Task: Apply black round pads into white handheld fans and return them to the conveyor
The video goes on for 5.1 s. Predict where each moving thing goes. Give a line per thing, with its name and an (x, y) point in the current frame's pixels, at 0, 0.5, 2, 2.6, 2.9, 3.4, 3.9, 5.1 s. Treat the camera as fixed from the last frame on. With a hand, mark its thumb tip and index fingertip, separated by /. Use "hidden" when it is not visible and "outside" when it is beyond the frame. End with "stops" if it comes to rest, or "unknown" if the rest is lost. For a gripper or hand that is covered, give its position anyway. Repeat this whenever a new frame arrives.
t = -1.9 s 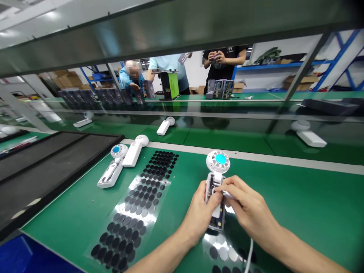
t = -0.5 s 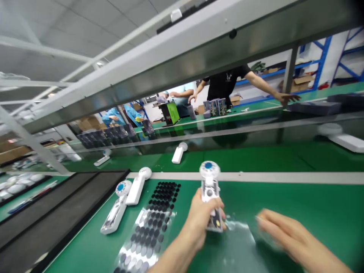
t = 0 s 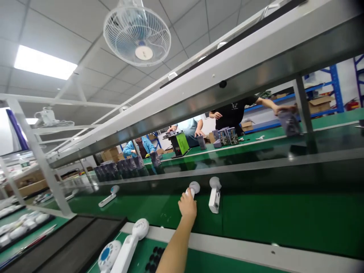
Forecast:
white handheld fan: (192, 193) outside hidden hidden hidden hidden hidden outside
left hand: (197, 197)/(191, 188) outside outside unknown

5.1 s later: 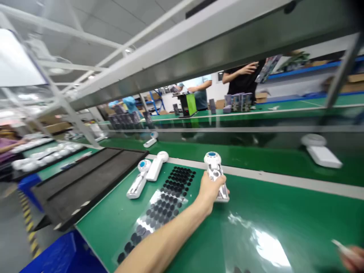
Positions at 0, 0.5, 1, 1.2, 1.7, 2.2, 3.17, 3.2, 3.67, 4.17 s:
white handheld fan: (216, 177) (283, 161) stops
white handheld fan: (156, 166) (157, 163) (231, 202) (262, 227) (270, 239) (271, 233) (250, 216) stops
left hand: (228, 180)/(224, 177) (165, 164)/(160, 159) (221, 196)/(236, 203) (248, 216)/(268, 230) (291, 270)/(270, 236) (268, 247)/(255, 219) (262, 232)/(247, 207) (262, 232)/(247, 207) (261, 238)/(251, 207) (263, 236)/(252, 207)

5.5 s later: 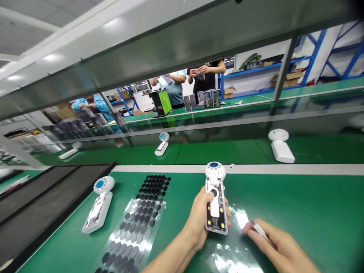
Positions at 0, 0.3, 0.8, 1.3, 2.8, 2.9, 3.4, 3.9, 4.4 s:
white handheld fan: (216, 197) (220, 204) (223, 209) (223, 208) (212, 144) stops
white handheld fan: (162, 144) (162, 144) (162, 144) (162, 144) (192, 141) (193, 144) outside hidden (188, 212)
white charging cable: (259, 230) (269, 260) (265, 266) (259, 262) hidden hidden outside outside outside
black round pad: (214, 193) (223, 203) hidden hidden hidden hidden hidden hidden hidden
left hand: (216, 195)/(219, 192) (228, 212)/(222, 190) (233, 213)/(226, 192) (232, 216)/(224, 192) (191, 143)/(186, 143) (192, 144)/(188, 144) (222, 224)/(220, 219) (246, 261)/(225, 228) (203, 204)/(195, 197)
right hand: (246, 226)/(246, 241) (230, 201)/(224, 193) (225, 205)/(222, 197) (228, 210)/(223, 204) unknown

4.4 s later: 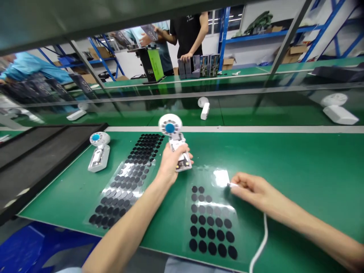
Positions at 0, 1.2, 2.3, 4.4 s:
white handheld fan: (177, 143) (208, 161) (207, 164) (234, 103)
white handheld fan: (99, 152) (99, 152) (99, 152) (110, 147)
white charging cable: (266, 231) (237, 189) (241, 203) (262, 235)
left hand: (189, 146)/(183, 145) (215, 176)/(210, 161) (216, 179)/(213, 160) (119, 144)/(106, 146)
right hand: (229, 183)/(234, 190) (212, 147)/(211, 151) (214, 163)/(208, 171) (232, 184)/(235, 195)

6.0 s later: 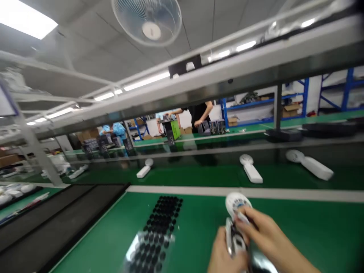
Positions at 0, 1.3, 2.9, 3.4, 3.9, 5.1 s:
white handheld fan: (237, 226) (241, 233) (209, 155) (215, 175) stops
white handheld fan: (145, 168) (145, 168) (145, 168) (170, 163) (211, 220) (217, 223)
white charging cable: (243, 218) outside hidden hidden hidden outside
left hand: (247, 246)/(238, 233) (253, 261)/(244, 234) (206, 162)/(205, 163) (173, 162)/(174, 164) (208, 208)/(216, 218) (216, 213)/(217, 217)
right hand: (238, 213)/(241, 223) (247, 234)/(248, 245) unknown

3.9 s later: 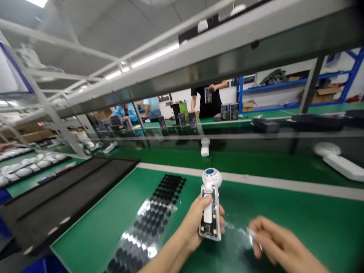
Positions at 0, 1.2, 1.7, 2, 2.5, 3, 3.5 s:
white handheld fan: (210, 205) (215, 210) (217, 211) (215, 212) (220, 216) (225, 217) (225, 220)
left hand: (209, 193)/(216, 202) (217, 199)/(217, 202) (232, 208)/(224, 206) (231, 208)/(224, 206) (238, 233)/(228, 212) (241, 239)/(233, 217) (242, 240)/(235, 216)

